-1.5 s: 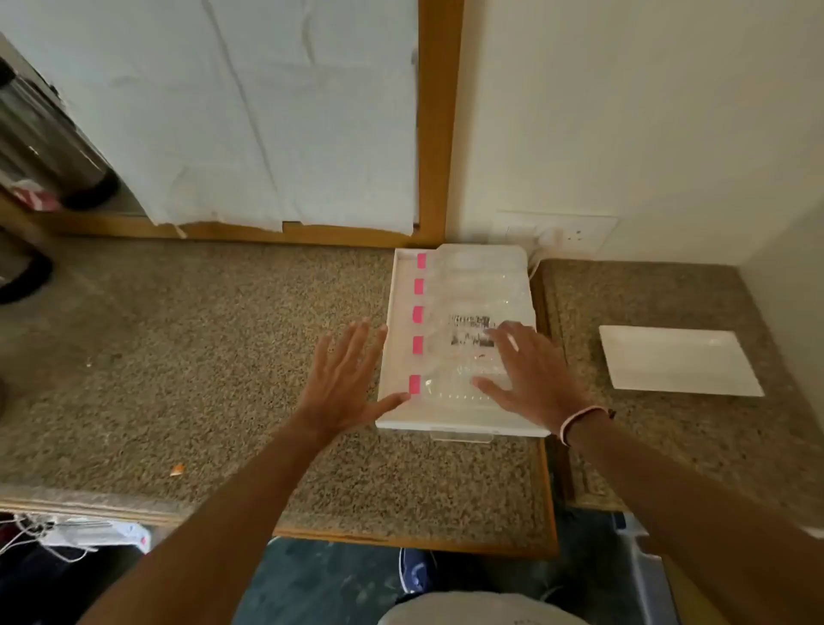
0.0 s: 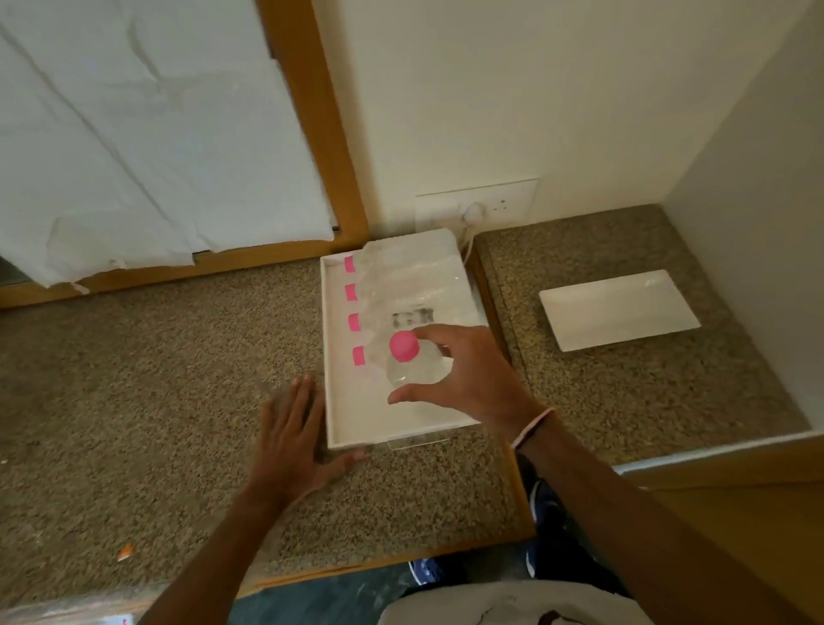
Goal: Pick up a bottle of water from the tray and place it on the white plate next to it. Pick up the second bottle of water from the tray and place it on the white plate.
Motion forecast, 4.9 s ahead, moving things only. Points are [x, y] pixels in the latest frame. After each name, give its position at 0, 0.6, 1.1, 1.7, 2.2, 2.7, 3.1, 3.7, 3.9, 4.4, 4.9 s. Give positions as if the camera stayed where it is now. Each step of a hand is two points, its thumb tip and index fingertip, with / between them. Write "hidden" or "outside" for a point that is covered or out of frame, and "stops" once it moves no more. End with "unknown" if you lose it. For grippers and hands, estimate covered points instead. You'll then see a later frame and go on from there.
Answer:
clear water bottle with pink cap: [415, 365] [604, 283] [638, 260] [615, 276] [612, 278] stops
clear water bottle with pink cap: [386, 352] [386, 352] [386, 352] [386, 352] [386, 352] [386, 352] [386, 352] [376, 343] [397, 334] [422, 322] [644, 167]
left hand: [360, 455]/[323, 393] [524, 356]/[471, 291] [607, 362]/[543, 316] [598, 366]/[541, 327] [605, 366]/[541, 324] [566, 341]/[502, 277] [376, 407]/[319, 345] [352, 454]/[309, 396] [353, 454]/[310, 394] [361, 438]/[310, 380] [557, 332]/[501, 258]
right hand: [389, 400]/[403, 333] [595, 287]/[598, 239] [638, 267]/[634, 231] [619, 284]/[613, 248] [623, 290]/[613, 246] [594, 248]/[586, 178] [406, 339]/[397, 280] [358, 353]/[355, 325] [377, 328]/[389, 295] [407, 312]/[413, 283] [685, 129]/[700, 84]

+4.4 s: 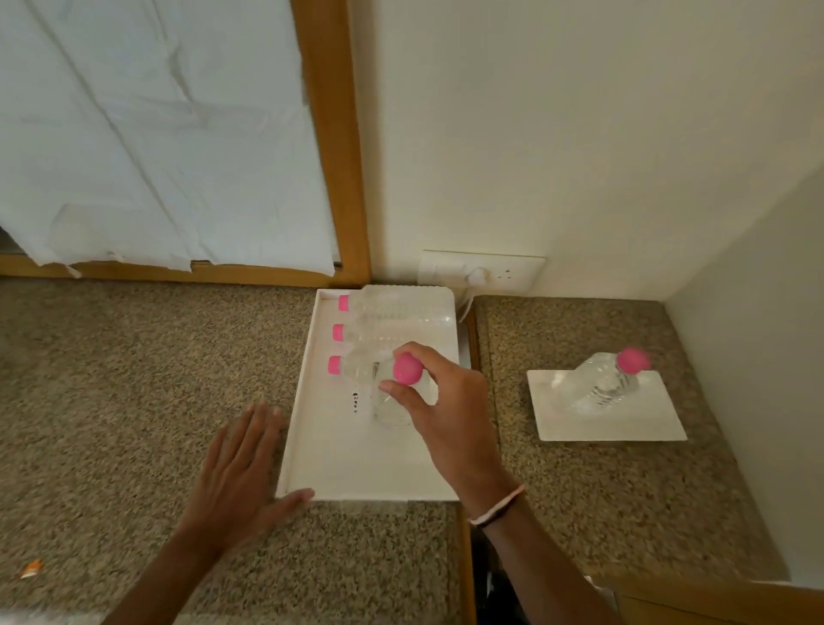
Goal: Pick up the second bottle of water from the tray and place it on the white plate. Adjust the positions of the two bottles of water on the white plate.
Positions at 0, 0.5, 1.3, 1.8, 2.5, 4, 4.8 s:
clear water bottle with pink cap: [600, 383] [600, 383] [600, 383] [600, 383] [600, 383] [622, 374] [619, 378]
clear water bottle with pink cap: [397, 389] [643, 290] [687, 373] [677, 380] [636, 387] [658, 386] [665, 388]
white rectangular plate: [605, 406] [605, 406] [605, 406] [605, 406] [599, 407] [629, 398] [629, 398]
left hand: [311, 494]/[275, 417] [536, 425]/[493, 335] [582, 456]/[523, 380] [576, 457]/[523, 387] [534, 416]/[530, 403] [619, 410]/[582, 369] [612, 419]/[573, 369]
right hand: [382, 379]/[396, 349] [691, 267]/[712, 226] [696, 365]/[704, 340] [679, 371]/[687, 346] [668, 423]/[661, 420] [642, 411]/[663, 382] [659, 421]/[678, 373]

